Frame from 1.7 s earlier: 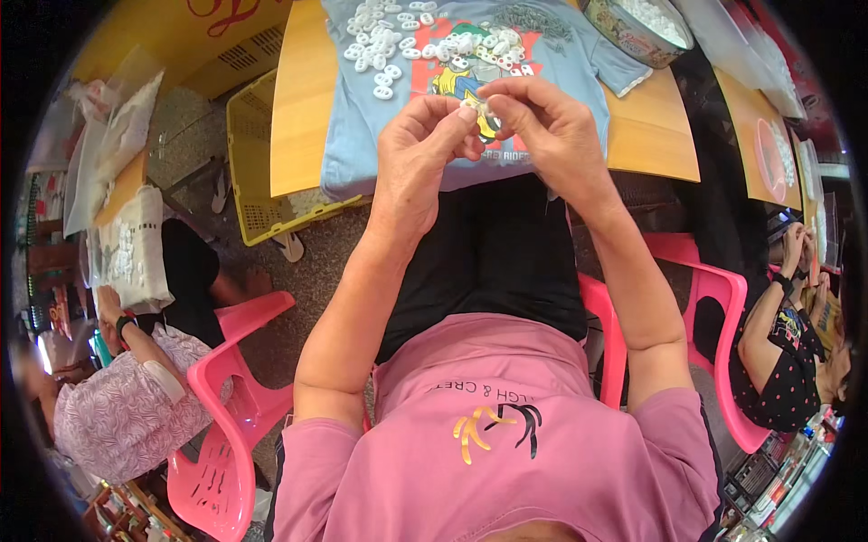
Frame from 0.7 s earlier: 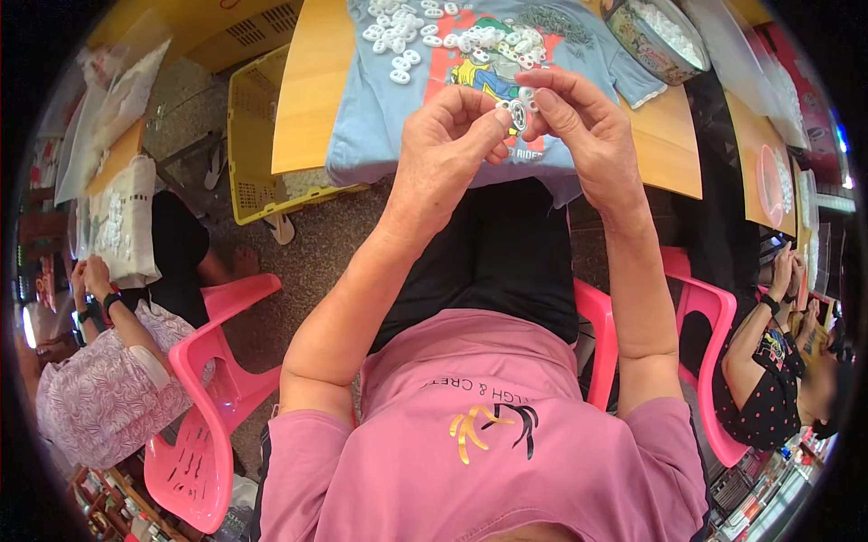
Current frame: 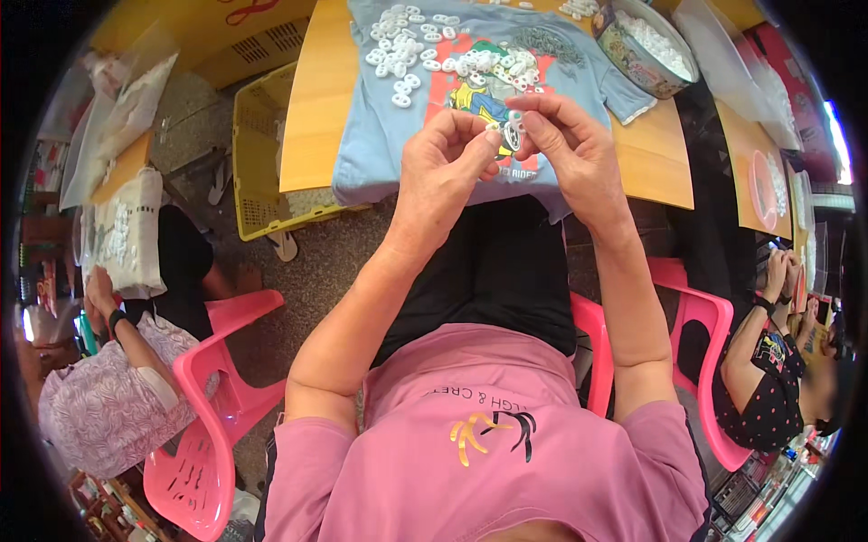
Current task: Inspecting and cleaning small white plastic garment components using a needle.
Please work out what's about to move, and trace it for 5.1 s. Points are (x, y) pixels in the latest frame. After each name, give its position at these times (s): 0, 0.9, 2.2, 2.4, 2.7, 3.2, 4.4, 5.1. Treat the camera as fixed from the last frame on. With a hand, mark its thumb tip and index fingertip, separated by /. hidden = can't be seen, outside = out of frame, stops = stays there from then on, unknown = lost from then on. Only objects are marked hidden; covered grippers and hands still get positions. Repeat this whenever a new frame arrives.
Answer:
small white plastic cord-lock plunger: (494, 129) (491, 127) (512, 157) (513, 154) (488, 132) hidden hidden hidden
thin metal needle: hidden hidden hidden hidden hidden (535, 127) (490, 130) hidden
small white plastic cord-lock plunger: hidden hidden hidden hidden hidden (530, 96) (519, 108) (456, 113)
left hand: (498, 132)/(492, 135) (494, 130)/(489, 131) (514, 162)/(546, 148) (521, 162)/(546, 152) (495, 134)/(517, 128) (247, 103)/(237, 99) (518, 117)/(512, 113) (451, 114)/(452, 109)
right hand: (530, 118)/(512, 103) (514, 122)/(499, 108) (535, 160)/(539, 87) (532, 164)/(524, 97) (519, 135)/(520, 90) (548, 98)/(548, 87) (543, 112)/(530, 103) (542, 122)/(556, 121)

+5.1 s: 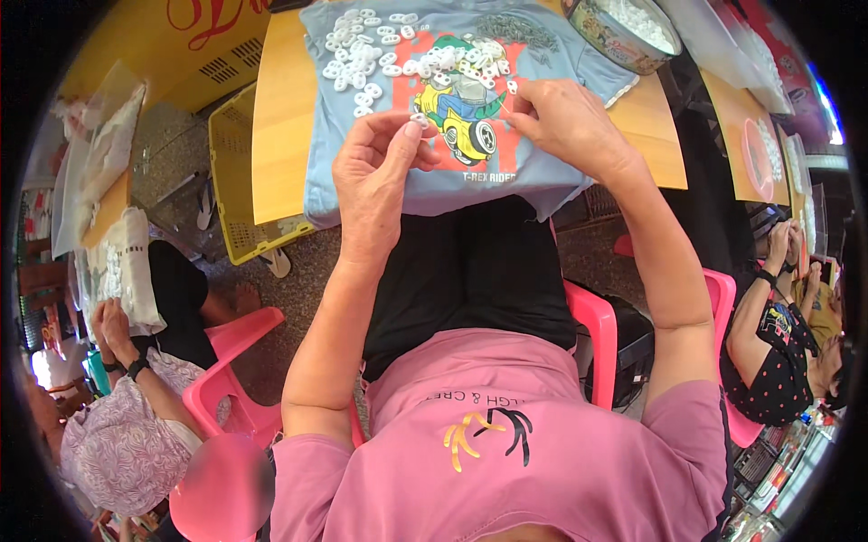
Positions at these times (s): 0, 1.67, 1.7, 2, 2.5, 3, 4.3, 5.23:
small white plastic cord-lock plunger: (419, 121) (422, 131) (422, 131) (420, 137) (422, 141) (418, 133) (472, 122) (467, 121)
tiny metal spring: hidden hidden hidden hidden (530, 49) (539, 37) (483, 113) (478, 115)
left hand: (413, 123)/(414, 117) (420, 134)/(417, 126) (419, 133)/(418, 126) (415, 140)/(412, 131) (416, 145)/(413, 134) (414, 138)/(411, 128) (470, 126)/(469, 126) (469, 130)/(462, 129)
right hand: (515, 115)/(531, 112) (546, 44)/(550, 38) (550, 43)/(554, 37) (546, 55)/(549, 49) (539, 53)/(544, 48) (547, 37)/(532, 37) (495, 106)/(479, 103) (489, 111)/(473, 112)

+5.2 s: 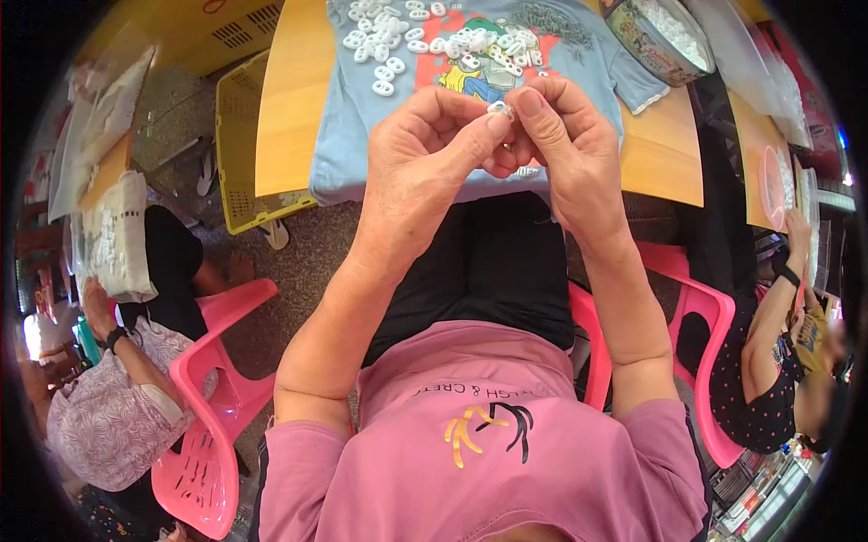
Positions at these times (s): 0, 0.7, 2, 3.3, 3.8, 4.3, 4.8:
small white plastic cord-lock plunger: (499, 108) (491, 111) (496, 119) (504, 140) (487, 133) (479, 129) (485, 122)
tiny metal spring: (511, 104) (500, 108) (504, 120) (511, 140) (495, 140) (483, 129) hidden
left hand: (500, 119)/(492, 116) (497, 118)/(488, 118) (496, 121)/(493, 123) (500, 142)/(493, 148) (490, 137)/(483, 142) (477, 128)/(473, 136) (483, 123)/(479, 129)
right hand: (524, 101)/(505, 100) (514, 105)/(502, 102) (508, 113)/(517, 112) (522, 142)/(531, 134) (498, 134)/(510, 133) (492, 128)/(506, 130) (517, 94)/(520, 90)

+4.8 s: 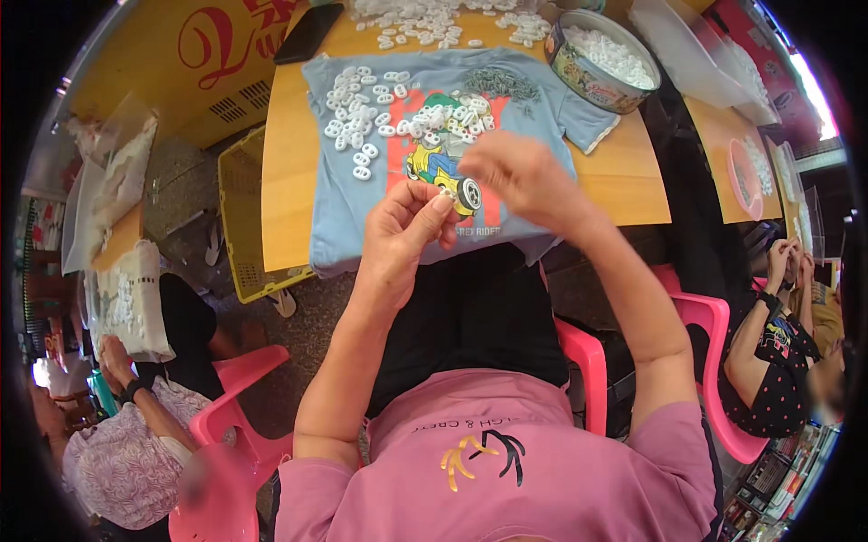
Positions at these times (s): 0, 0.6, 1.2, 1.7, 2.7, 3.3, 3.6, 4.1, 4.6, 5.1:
small white plastic cord-lock plunger: (446, 194) (421, 176) (427, 181) (423, 179) (425, 179) (444, 187) (448, 187) (438, 183) (444, 188) (452, 193)
white oval two-hole plastic shell: hidden (461, 116) (450, 154) (433, 168) (462, 159) (470, 170) (472, 171) (464, 173) (475, 173) (474, 178)
left hand: (444, 196)/(443, 200) (424, 180)/(425, 181) (432, 188)/(429, 178) (419, 184)/(422, 177) (420, 181)/(425, 175) (440, 187)/(444, 186) (443, 189)/(445, 186) (436, 187)/(440, 182) (444, 192)/(445, 185) (448, 195)/(451, 193)
right hand: (470, 165)/(474, 160) (471, 114)/(465, 113) (457, 158)/(449, 146) (452, 172)/(445, 157) (470, 160)/(453, 137) (485, 167)/(463, 152) (487, 168)/(465, 154) (475, 175)/(466, 162) (489, 172)/(477, 154) (491, 180)/(476, 162)

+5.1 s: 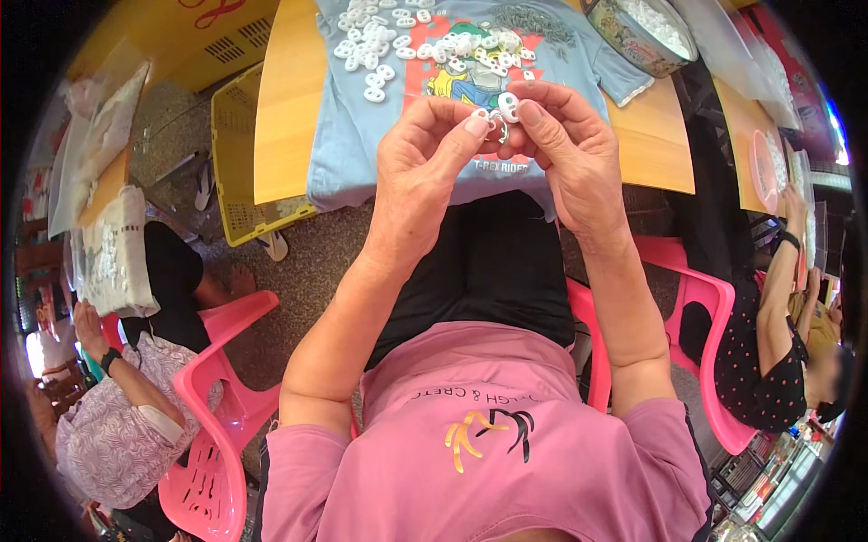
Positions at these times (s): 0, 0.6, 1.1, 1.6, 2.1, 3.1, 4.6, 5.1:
white oval two-hole plastic shell: (509, 106) (504, 108) (491, 108) (478, 110) (484, 109) (386, 91) hidden hidden
left hand: (481, 119)/(482, 119) (480, 119)/(481, 120) (479, 118)/(477, 120) (473, 117)/(471, 122) (469, 114)/(491, 98) (382, 87)/(417, 70) (485, 87)/(494, 75) (522, 77)/(525, 75)
right hand: (530, 109)/(512, 90) (523, 108)/(507, 90) (506, 114)/(498, 96) (492, 117)/(482, 100) (505, 110)/(512, 52) (505, 93)/(501, 52) (568, 63)/(559, 54) (578, 67)/(574, 64)

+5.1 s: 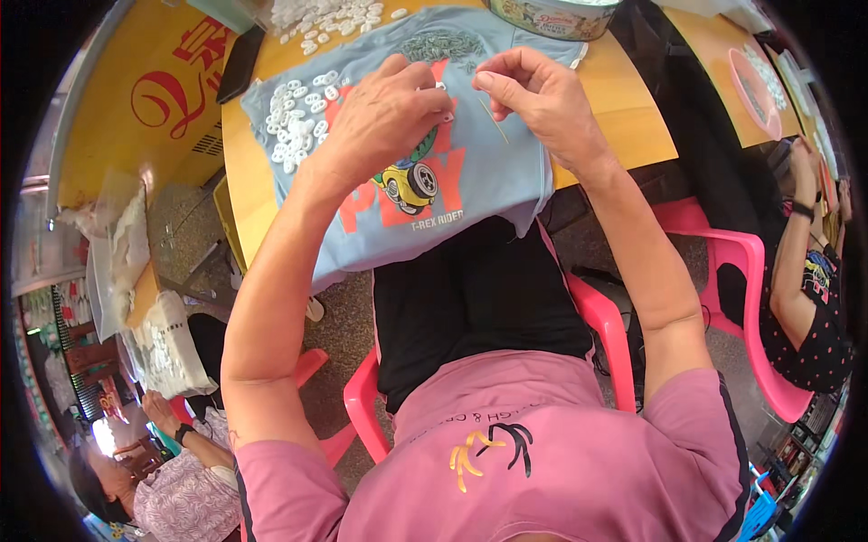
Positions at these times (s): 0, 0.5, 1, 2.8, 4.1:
tiny metal spring: (475, 73) (476, 80) (433, 114) (408, 155) (411, 157)
small white plastic cord-lock plunger: hidden hidden (430, 125) (398, 161) (408, 161)
left hand: (438, 114)/(441, 110) (441, 100)/(435, 94) (434, 130)/(435, 127) (393, 166)/(398, 163) (398, 162)/(406, 164)
right hand: (482, 81)/(480, 77) (482, 88)/(481, 83) (439, 116)/(441, 105) (417, 154)/(409, 144) (414, 153)/(421, 144)

